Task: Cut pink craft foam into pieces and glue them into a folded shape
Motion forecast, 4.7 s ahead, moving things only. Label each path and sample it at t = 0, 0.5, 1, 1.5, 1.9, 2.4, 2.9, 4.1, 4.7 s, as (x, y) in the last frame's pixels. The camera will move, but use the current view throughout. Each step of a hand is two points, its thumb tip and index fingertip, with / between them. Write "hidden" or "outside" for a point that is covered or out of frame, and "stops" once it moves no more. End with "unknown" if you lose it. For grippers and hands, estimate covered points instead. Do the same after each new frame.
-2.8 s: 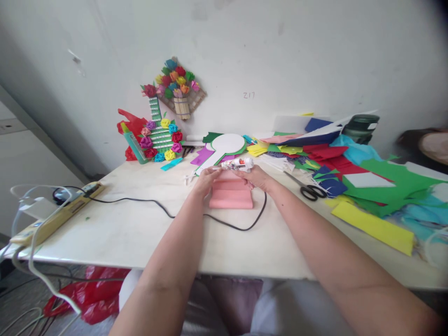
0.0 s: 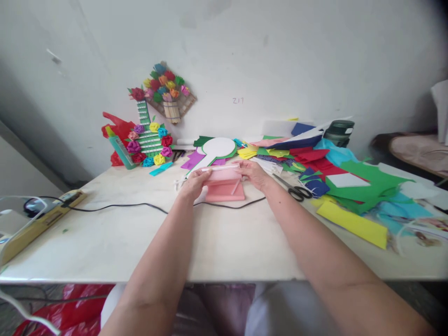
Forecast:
left hand: (212, 171)/(215, 175) (213, 172)/(218, 170) (213, 172)/(218, 170) (213, 172)/(216, 170) (213, 172)/(217, 169) (214, 172)/(216, 169) (215, 174)/(218, 171) (209, 166)/(213, 170) (223, 171)/(222, 171)
right hand: (235, 170)/(234, 166) (234, 175)/(231, 167) (234, 175)/(232, 168) (234, 174)/(233, 168) (234, 173)/(233, 168) (241, 159)/(236, 167) (238, 168)/(241, 174) (234, 172)/(240, 176) (229, 172)/(235, 177)

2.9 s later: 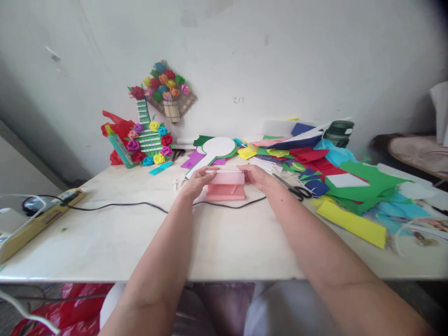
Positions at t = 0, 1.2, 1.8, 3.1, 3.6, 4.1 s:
left hand: (216, 174)/(218, 171) (210, 166)/(213, 170) (223, 170)/(222, 171) (212, 169)/(212, 167) (215, 169)/(214, 169) (211, 171)/(210, 170)
right hand: (238, 167)/(241, 173) (234, 171)/(241, 176) (229, 171)/(235, 177) (233, 169)/(238, 174) (233, 170)/(237, 175) (236, 168)/(240, 172)

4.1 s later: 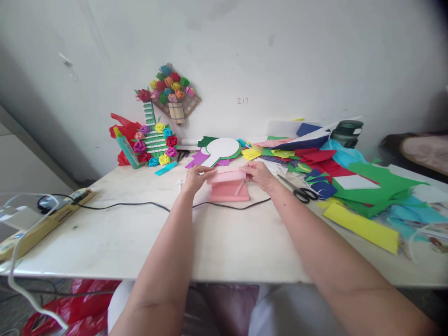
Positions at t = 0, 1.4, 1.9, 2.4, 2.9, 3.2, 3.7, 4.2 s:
right hand: (241, 169)/(244, 173) (242, 170)/(249, 173) (242, 168)/(249, 172) (241, 164)/(246, 170) (241, 163)/(247, 169) (242, 163)/(246, 168) (242, 164)/(246, 168) (243, 166)/(241, 164)

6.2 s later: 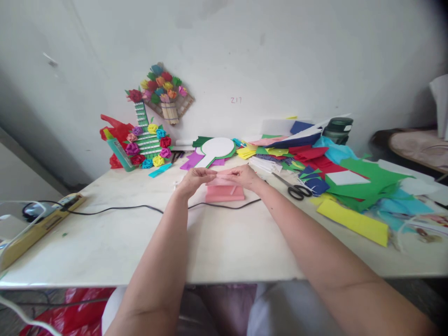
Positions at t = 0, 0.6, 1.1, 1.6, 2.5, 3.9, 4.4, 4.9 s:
left hand: (215, 177)/(216, 175) (213, 174)/(214, 169) (226, 177)/(225, 177) (225, 178)/(225, 179) (221, 178)/(222, 177) (221, 177)/(218, 177) (221, 172)/(220, 171) (222, 172)/(219, 172)
right hand: (223, 178)/(224, 179) (228, 176)/(233, 181) (229, 178)/(227, 180) (229, 179)/(227, 178) (230, 176)/(227, 171) (229, 177)/(230, 176) (232, 171)/(231, 172) (230, 173)/(228, 170)

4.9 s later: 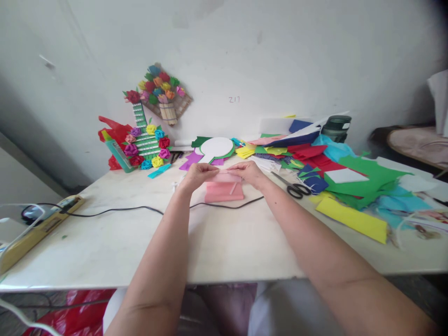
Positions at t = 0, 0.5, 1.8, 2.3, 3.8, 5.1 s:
right hand: (229, 173)/(227, 169) (230, 172)/(229, 172) (233, 171)/(231, 166) (232, 172)/(231, 169) (229, 173)/(234, 177) (230, 176)/(241, 179)

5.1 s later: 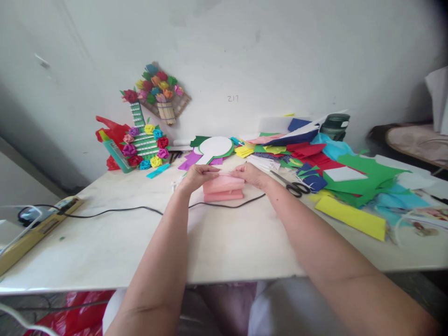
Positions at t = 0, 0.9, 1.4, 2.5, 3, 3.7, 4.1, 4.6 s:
left hand: (219, 175)/(219, 171) (227, 179)/(224, 179) (225, 179)/(219, 181) (225, 177)/(220, 180) (225, 176)/(219, 179) (222, 175)/(218, 180) (222, 173)/(217, 180) (223, 172)/(220, 178)
right hand: (229, 175)/(240, 178) (228, 175)/(241, 177) (231, 165)/(229, 174) (226, 177)/(228, 179) (229, 174)/(235, 177) (233, 165)/(237, 176) (230, 176)/(229, 173) (228, 173)/(228, 173)

